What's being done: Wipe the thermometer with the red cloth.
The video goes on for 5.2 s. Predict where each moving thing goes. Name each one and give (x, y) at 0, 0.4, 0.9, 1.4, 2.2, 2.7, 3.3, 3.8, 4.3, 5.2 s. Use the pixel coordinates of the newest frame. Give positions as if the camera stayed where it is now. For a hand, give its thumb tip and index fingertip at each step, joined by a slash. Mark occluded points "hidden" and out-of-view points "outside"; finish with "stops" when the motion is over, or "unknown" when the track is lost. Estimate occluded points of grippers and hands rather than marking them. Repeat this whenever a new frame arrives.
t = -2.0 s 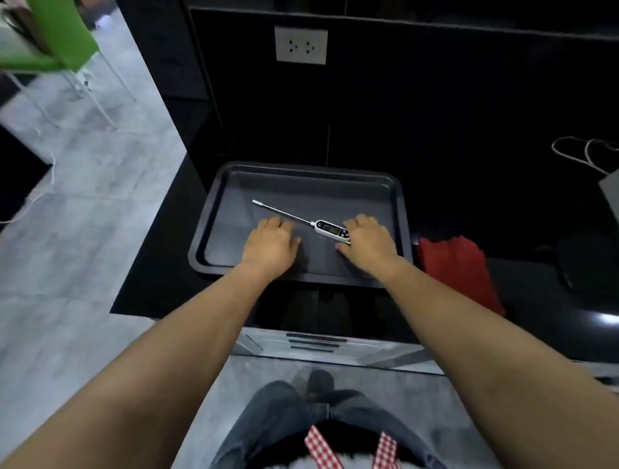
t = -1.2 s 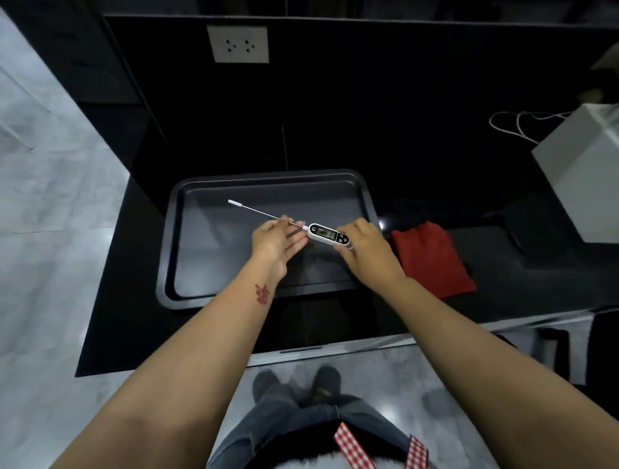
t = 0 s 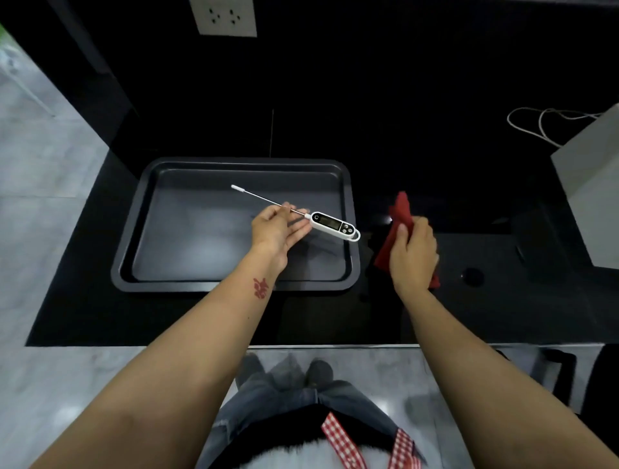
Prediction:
white digital probe thermometer: (306, 216) (289, 201) (265, 201) (265, 200) (259, 196) (247, 191) (254, 194) (256, 194) stops
red cloth: (399, 235) (325, 210) (290, 222) (283, 223) (273, 220) (274, 222) (275, 227) (275, 227) (280, 228) (278, 235)
left hand: (288, 205)/(295, 210) (270, 190)/(277, 194) (223, 176)/(224, 179) (223, 168)/(229, 172) (215, 158)/(220, 162) (201, 153)/(205, 157) (218, 159)/(218, 160) (221, 154)/(219, 160) (227, 157)/(223, 154) (230, 158)/(233, 160)
right hand: (405, 226)/(405, 223) (335, 199)/(336, 196) (297, 204)/(296, 201) (286, 198)/(293, 207) (275, 191)/(284, 196) (275, 187)/(279, 201) (278, 184)/(273, 203) (274, 183)/(266, 199) stops

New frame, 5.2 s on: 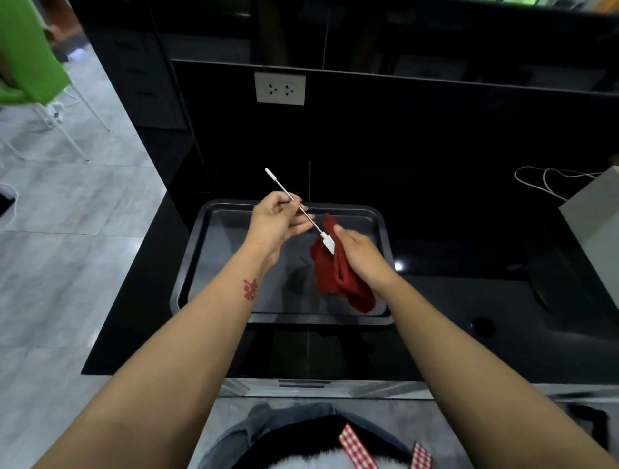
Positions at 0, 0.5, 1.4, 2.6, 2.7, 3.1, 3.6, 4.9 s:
white digital probe thermometer: (321, 232) (319, 231) (310, 229) (298, 220) (297, 221) (305, 211) (331, 214) (355, 238)
red cloth: (338, 269) (332, 262) (331, 258) (341, 264) (338, 268) (341, 259) (367, 234) (361, 212)
left hand: (297, 201)/(300, 203) (296, 194)/(292, 202) (280, 198)/(278, 205) (265, 189)/(264, 198) (266, 188)/(267, 196) (324, 207)/(314, 231) (336, 245)/(336, 237) (343, 256)/(341, 260)
right hand: (336, 224)/(325, 237) (331, 220)/(324, 241) (322, 229)/(329, 243) (335, 228)/(334, 249) (332, 230)/(327, 248) (340, 223)/(334, 240) (376, 232)/(385, 213) (372, 208)/(368, 200)

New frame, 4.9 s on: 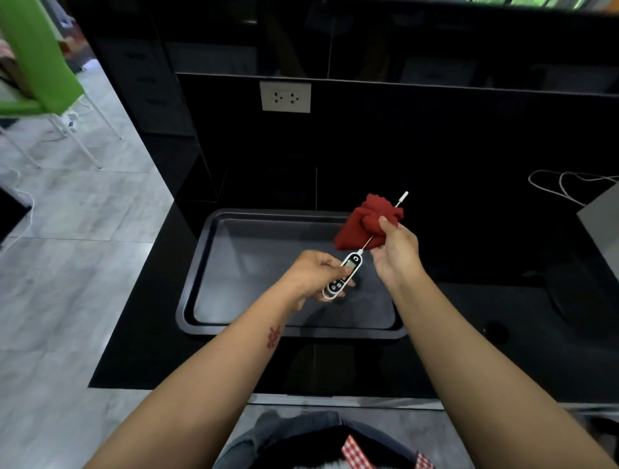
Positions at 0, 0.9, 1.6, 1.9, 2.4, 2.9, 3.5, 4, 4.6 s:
white digital probe thermometer: (362, 250) (355, 246) (343, 266) (321, 254) (321, 247) (344, 265) (357, 254) (362, 249) (357, 245)
red cloth: (368, 222) (355, 232) (391, 227) (377, 232) (379, 237) (388, 218) (374, 220) (372, 225) (360, 232)
left hand: (350, 268)/(348, 273) (347, 261)/(345, 267) (329, 277)/(330, 283) (304, 258)/(307, 262) (303, 248)/(303, 251) (330, 274)/(326, 280) (348, 268)/(339, 273) (354, 261)/(342, 269) (352, 256)/(340, 264)
right hand: (380, 219)/(375, 210) (364, 227)/(361, 224) (407, 216)/(402, 214) (386, 225)/(387, 215) (387, 221)/(387, 217) (401, 210)/(401, 206) (384, 215)/(383, 207) (381, 219)/(377, 213) (368, 228)/(365, 226)

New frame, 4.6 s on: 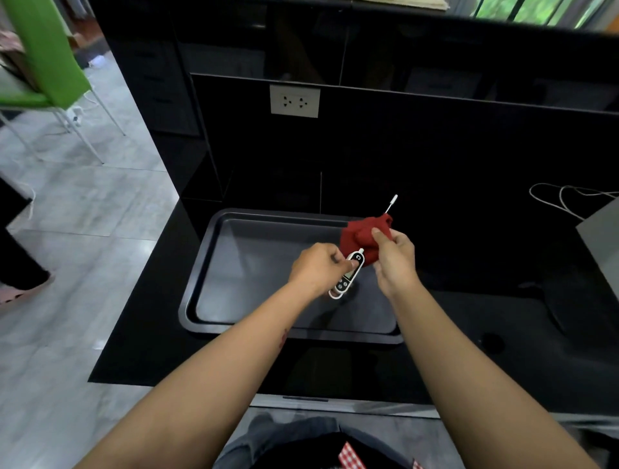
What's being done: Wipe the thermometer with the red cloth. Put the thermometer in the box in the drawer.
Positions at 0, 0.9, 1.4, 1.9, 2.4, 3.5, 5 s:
white digital probe thermometer: (362, 250) (346, 260) (321, 257) (356, 254) (360, 250) (379, 259) (315, 286)
red cloth: (364, 237) (395, 235) (383, 243) (376, 237) (397, 259) (424, 282) (440, 298)
left hand: (357, 260)/(344, 268) (335, 271)/(330, 276) (308, 261)/(306, 268) (346, 266)/(339, 271) (355, 263)/(347, 269) (375, 273)/(371, 278) (311, 299)/(305, 272)
right hand: (372, 233)/(369, 231) (408, 219)/(406, 218) (386, 226)/(384, 221) (383, 227)/(381, 221) (407, 235)/(409, 242) (425, 296)/(433, 271) (349, 296)/(352, 270)

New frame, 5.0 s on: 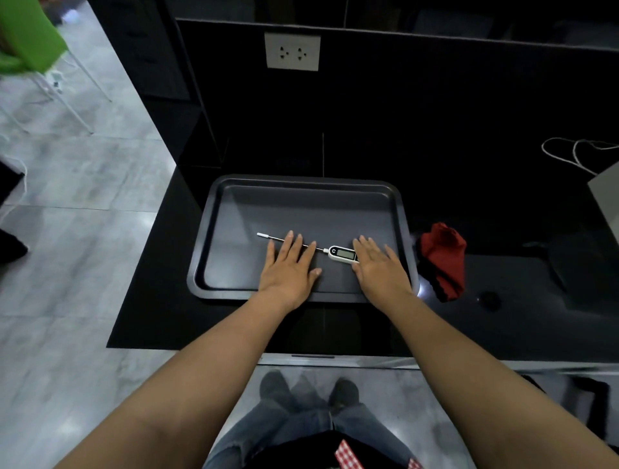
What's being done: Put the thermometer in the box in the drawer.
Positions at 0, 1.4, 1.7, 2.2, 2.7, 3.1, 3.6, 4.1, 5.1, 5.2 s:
white drawer: (312, 359) (312, 359) (312, 359) (320, 351) (318, 387) (318, 396) (325, 399) stops
white cardboard backing card: hidden hidden hidden hidden (333, 447) (333, 447) (333, 447) (323, 410) (338, 421) (342, 393)
clear plastic blister box: hidden hidden hidden hidden (332, 435) (332, 435) (332, 435) (324, 403) (351, 444) (355, 416)
left hand: (318, 263)/(311, 237) (333, 408)/(312, 374) (324, 366)/(310, 361) (297, 351)/(320, 350) (291, 424)/(321, 414) (276, 451)/(290, 449) (316, 404)/(287, 385) (305, 399)/(295, 367) (317, 376)/(291, 342) (300, 356)/(252, 328)
right hand: (356, 258)/(358, 234) (407, 342)/(419, 313) (409, 341)/(421, 313) (411, 338)/(422, 313) (408, 344)/(421, 312) (405, 353)/(416, 322) (353, 412)/(357, 379) (345, 404)/(346, 366) (362, 401)/(366, 394) (363, 379)/(361, 371)

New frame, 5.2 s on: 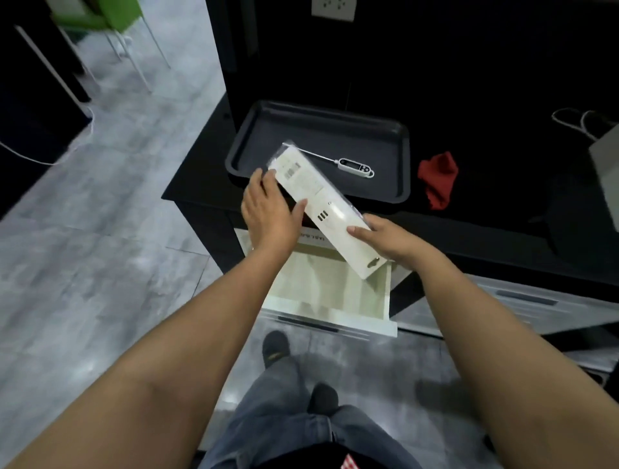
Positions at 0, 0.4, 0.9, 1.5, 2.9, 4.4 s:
white digital probe thermometer: (334, 161) (334, 161) (334, 161) (335, 161) (299, 141) (268, 127)
white cardboard backing card: (328, 212) (314, 162) (295, 164) (297, 167) (297, 167) (362, 153)
clear plastic blister box: (333, 200) (326, 125) (311, 105) (300, 123) (281, 114) (263, 109)
left hand: (302, 199)/(270, 171) (306, 159)/(302, 166) (294, 130)/(280, 144) (301, 142)/(305, 144) (298, 135)/(299, 137) (283, 125)/(283, 126)
right hand: (347, 227)/(347, 230) (344, 169)/(346, 180) (337, 149)/(334, 157) (351, 167)/(358, 158) (313, 144)/(306, 139) (331, 125)/(348, 140)

